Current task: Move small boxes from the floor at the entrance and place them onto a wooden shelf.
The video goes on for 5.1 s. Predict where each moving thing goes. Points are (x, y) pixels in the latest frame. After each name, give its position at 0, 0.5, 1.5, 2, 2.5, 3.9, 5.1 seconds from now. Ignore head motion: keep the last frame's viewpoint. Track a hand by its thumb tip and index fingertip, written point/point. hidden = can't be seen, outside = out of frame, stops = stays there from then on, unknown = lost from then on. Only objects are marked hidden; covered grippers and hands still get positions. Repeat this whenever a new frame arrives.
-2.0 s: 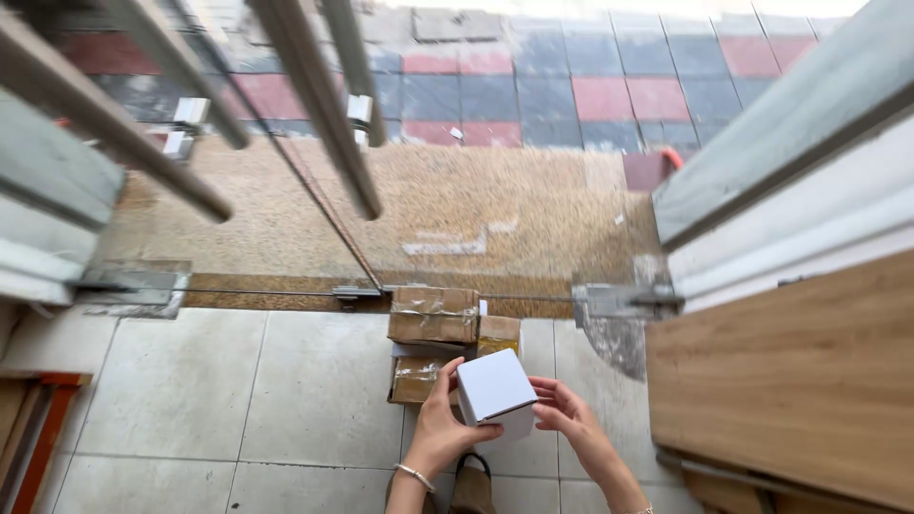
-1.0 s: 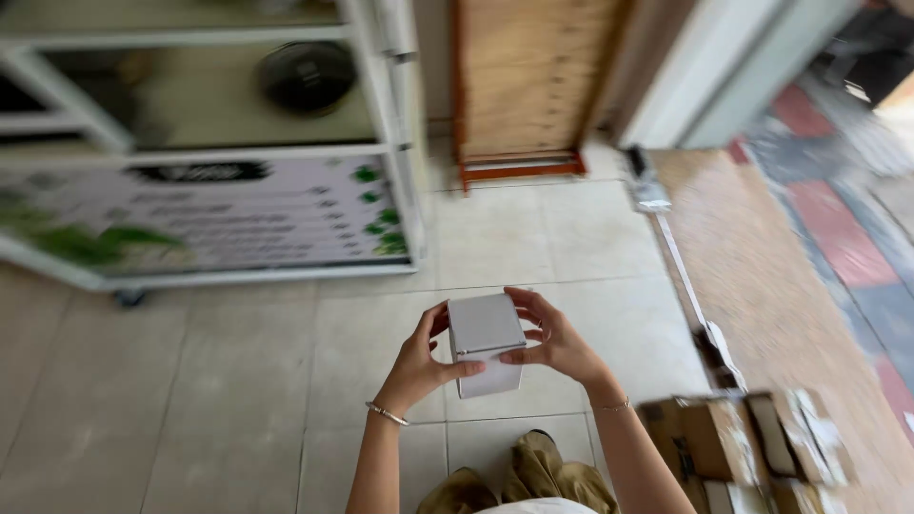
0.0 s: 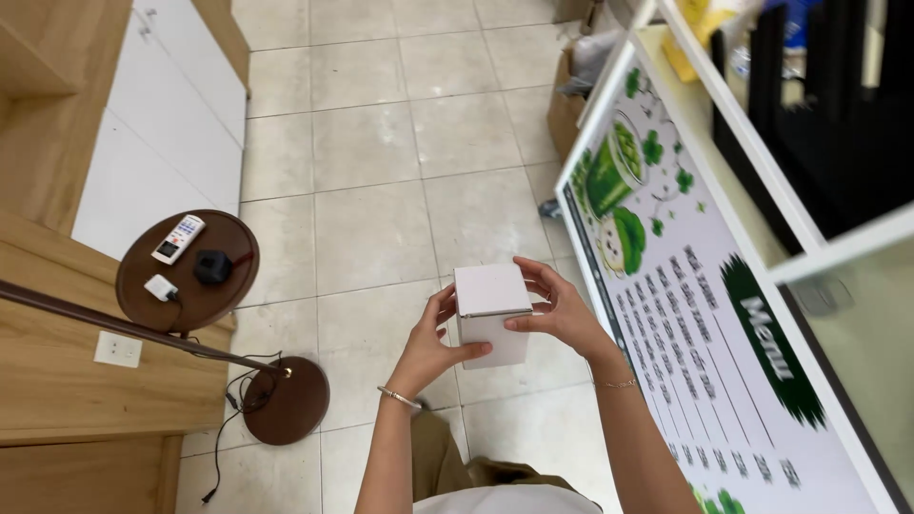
small white box: (493, 313) (409, 111) outside outside outside outside outside
left hand: (490, 351)/(455, 285) (407, 133)/(382, 104) outside outside outside outside outside
right hand: (505, 327)/(514, 259) (415, 106)/(427, 68) outside outside outside outside outside

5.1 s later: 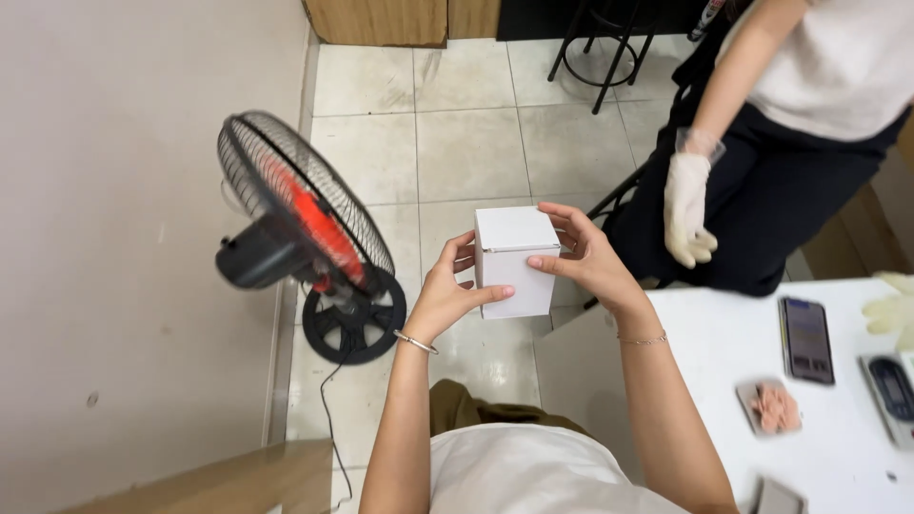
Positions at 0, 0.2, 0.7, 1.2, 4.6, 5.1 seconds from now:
small white box: (516, 260) (515, 144) outside outside outside outside
left hand: (509, 293)/(475, 234) (507, 197)/(480, 154) (520, 4)/outside outside unknown
right hand: (530, 265)/(538, 210) (529, 169)/(537, 126) outside outside outside outside

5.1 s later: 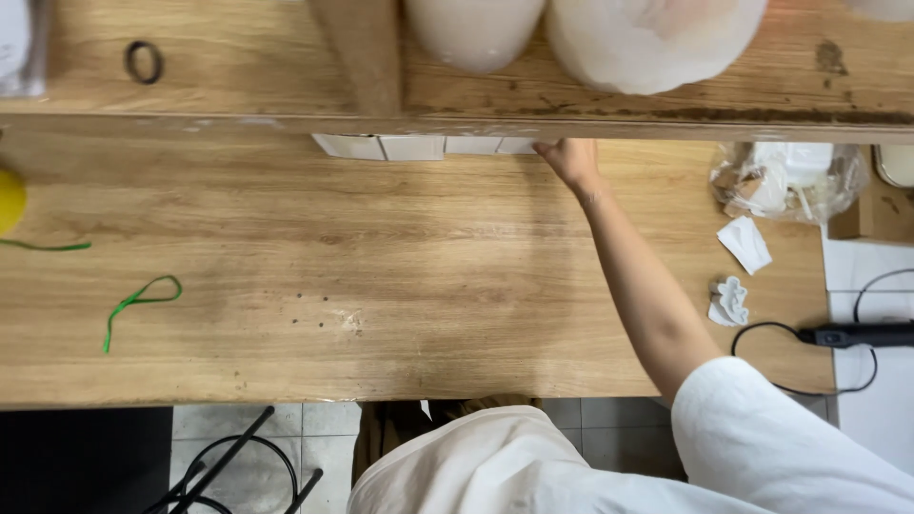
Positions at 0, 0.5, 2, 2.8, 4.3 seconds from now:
right hand: (531, 145)/(545, 126) (397, 296)/(386, 263) outside outside outside

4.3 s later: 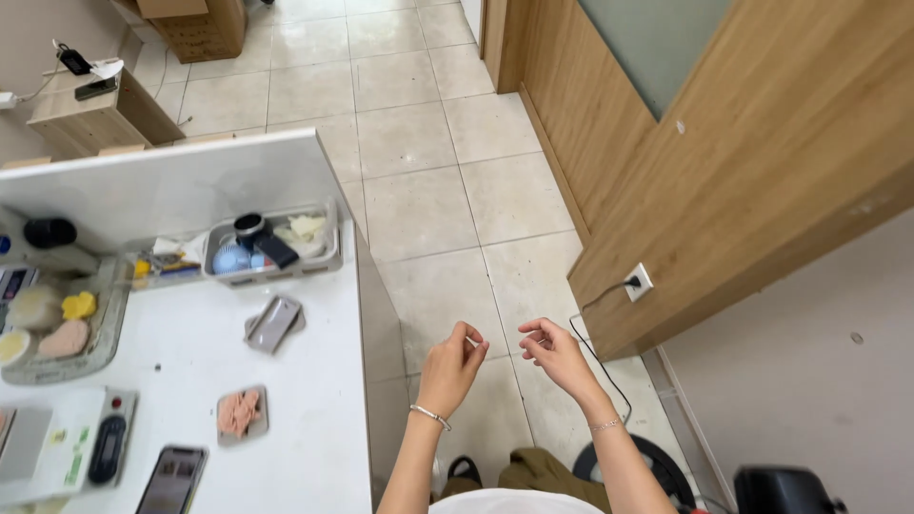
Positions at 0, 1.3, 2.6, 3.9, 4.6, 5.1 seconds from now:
left hand: (486, 347)/(476, 342) (389, 12)/(392, 9) outside outside outside outside
right hand: (527, 343)/(522, 336) (428, 8)/(425, 10) outside outside outside outside

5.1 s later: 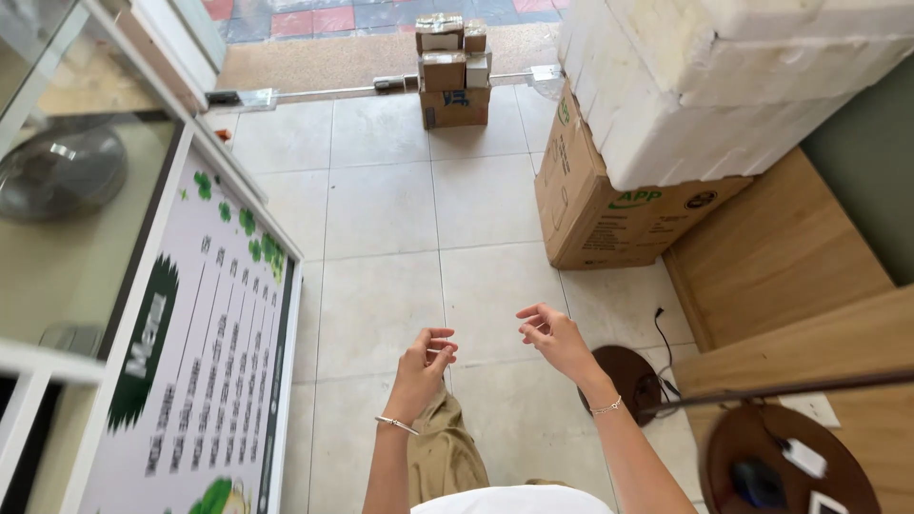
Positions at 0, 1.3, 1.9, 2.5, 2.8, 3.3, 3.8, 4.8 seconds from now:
small brown box with yellow tape: (476, 36) (476, 36) (476, 36) (476, 36) (476, 36) (480, 31) outside outside
left hand: (450, 346)/(452, 334) (458, 27)/(460, 27) outside (466, 26)/(461, 9) (465, 44)/(465, 18) (468, 41)/(472, 16) outside outside
right hand: (525, 326)/(520, 318) (498, 22)/(498, 25) outside (490, 18)/(493, 7) (486, 40)/(488, 15) (488, 37)/(483, 14) outside outside

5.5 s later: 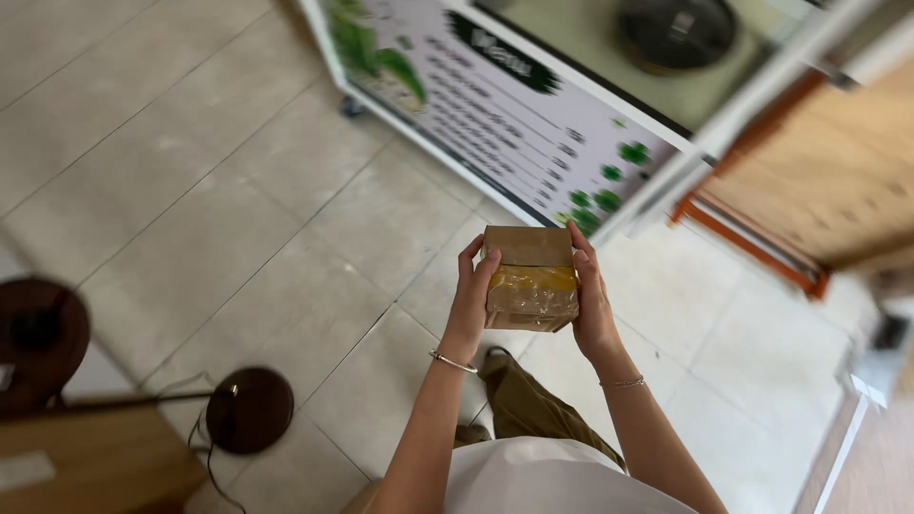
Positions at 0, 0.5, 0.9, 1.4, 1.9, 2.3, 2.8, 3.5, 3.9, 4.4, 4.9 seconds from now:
small brown box with yellow tape: (530, 277) (356, 150) (244, 113) (75, 32) outside outside outside outside outside outside outside
left hand: (491, 250)/(488, 237) (311, 150)/(306, 154) (196, 113)/(203, 133) (17, 29)/(40, 48) outside outside outside outside outside outside outside
right hand: (585, 252)/(571, 225) (374, 105)/(356, 94) (243, 64)/(236, 70) outside outside outside outside outside outside outside outside

